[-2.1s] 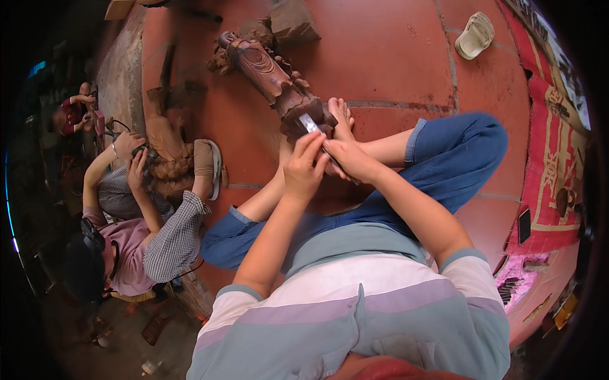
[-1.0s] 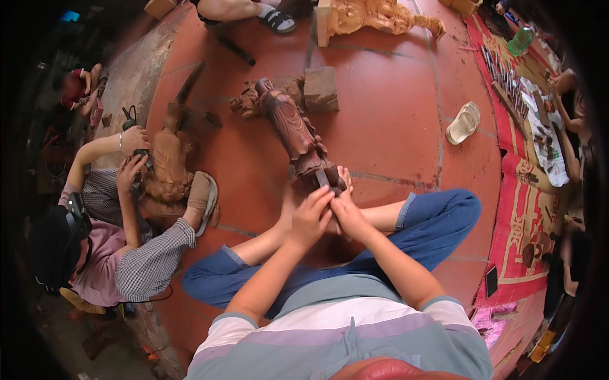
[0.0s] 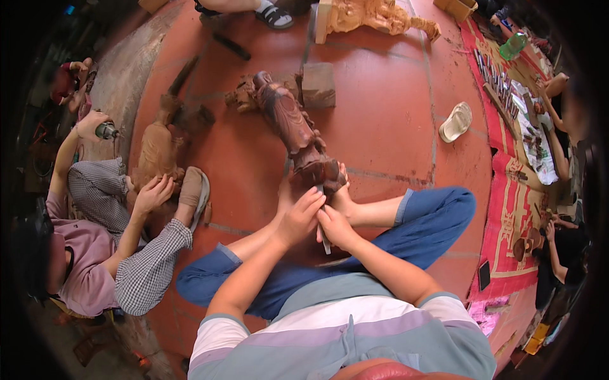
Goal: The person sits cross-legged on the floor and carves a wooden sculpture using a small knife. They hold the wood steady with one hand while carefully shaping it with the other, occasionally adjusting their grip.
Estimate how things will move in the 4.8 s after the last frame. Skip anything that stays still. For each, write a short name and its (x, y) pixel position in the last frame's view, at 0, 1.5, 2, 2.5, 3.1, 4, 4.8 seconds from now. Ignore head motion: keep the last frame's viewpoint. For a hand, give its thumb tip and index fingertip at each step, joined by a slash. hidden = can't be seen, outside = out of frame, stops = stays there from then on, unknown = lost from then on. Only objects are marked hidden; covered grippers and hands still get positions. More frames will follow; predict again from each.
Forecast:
flat steel carving blade: (322, 219) (324, 210) (330, 214) (329, 214) (329, 217) (318, 193) (315, 202)
left hand: (316, 210)/(323, 196) (319, 204)/(326, 187) (323, 212)/(327, 195) (324, 209)/(328, 195) (321, 203)/(333, 193) (317, 196)/(317, 189) (319, 195)/(321, 189)
right hand: (318, 209)/(312, 211) (320, 202)/(313, 207) (324, 204)/(317, 215) (327, 202)/(318, 216) (326, 204)/(319, 210) (299, 242)/(294, 237) (294, 231)/(300, 231)

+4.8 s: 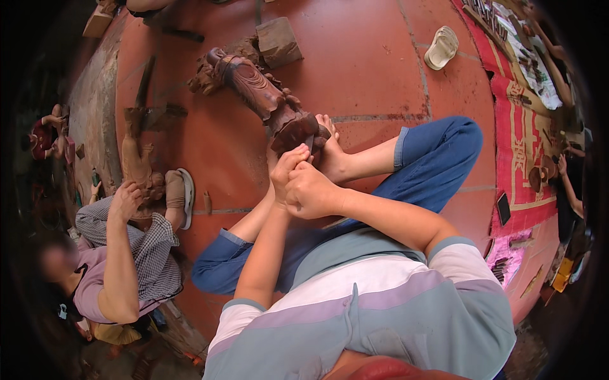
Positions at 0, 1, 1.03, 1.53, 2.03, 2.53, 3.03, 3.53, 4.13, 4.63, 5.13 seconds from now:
flat steel carving blade: (304, 165) (316, 170) (314, 170) (311, 159) (318, 171) (320, 172) (314, 155) (319, 167) (326, 169) (314, 148) (313, 153)
left hand: (307, 156)/(307, 149) (314, 158)/(316, 147) (312, 157)/(315, 145) (309, 147)/(309, 135) (319, 163)/(319, 149) (318, 162)/(317, 148) (311, 150)/(310, 134) (320, 158)/(317, 143) (321, 159)/(319, 144) (315, 148)/(312, 131) (318, 151)/(311, 138)
right hand: (288, 201)/(295, 200) (305, 205)/(316, 206) (303, 202)/(314, 203) (298, 195)/(313, 195) (308, 209)/(316, 208) (305, 206)/(320, 205) (304, 196)/(316, 195) (309, 200)/(317, 199) (312, 199)/(325, 197) (305, 190)/(318, 189) (306, 193)/(315, 192)

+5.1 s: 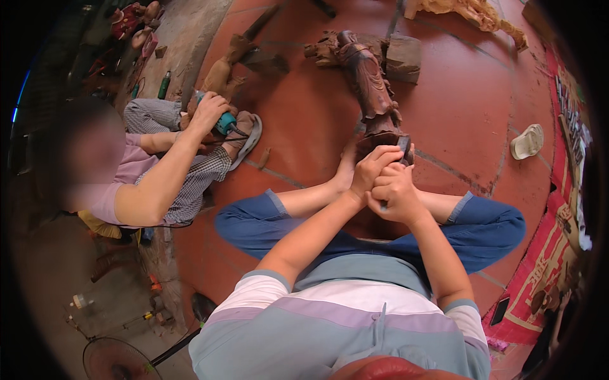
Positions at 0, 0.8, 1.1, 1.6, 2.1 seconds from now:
flat steel carving blade: (394, 169) (383, 175) (382, 164) (383, 207) hidden
left hand: (397, 170)/(399, 156) (383, 175)/(390, 162) (382, 170)/(387, 157) (387, 194)/(386, 187) (364, 164)/(359, 144)
right hand: (371, 200)/(379, 203) (356, 207)/(359, 206) (353, 198)/(354, 196) (366, 203)/(371, 204) (321, 162)/(328, 160)

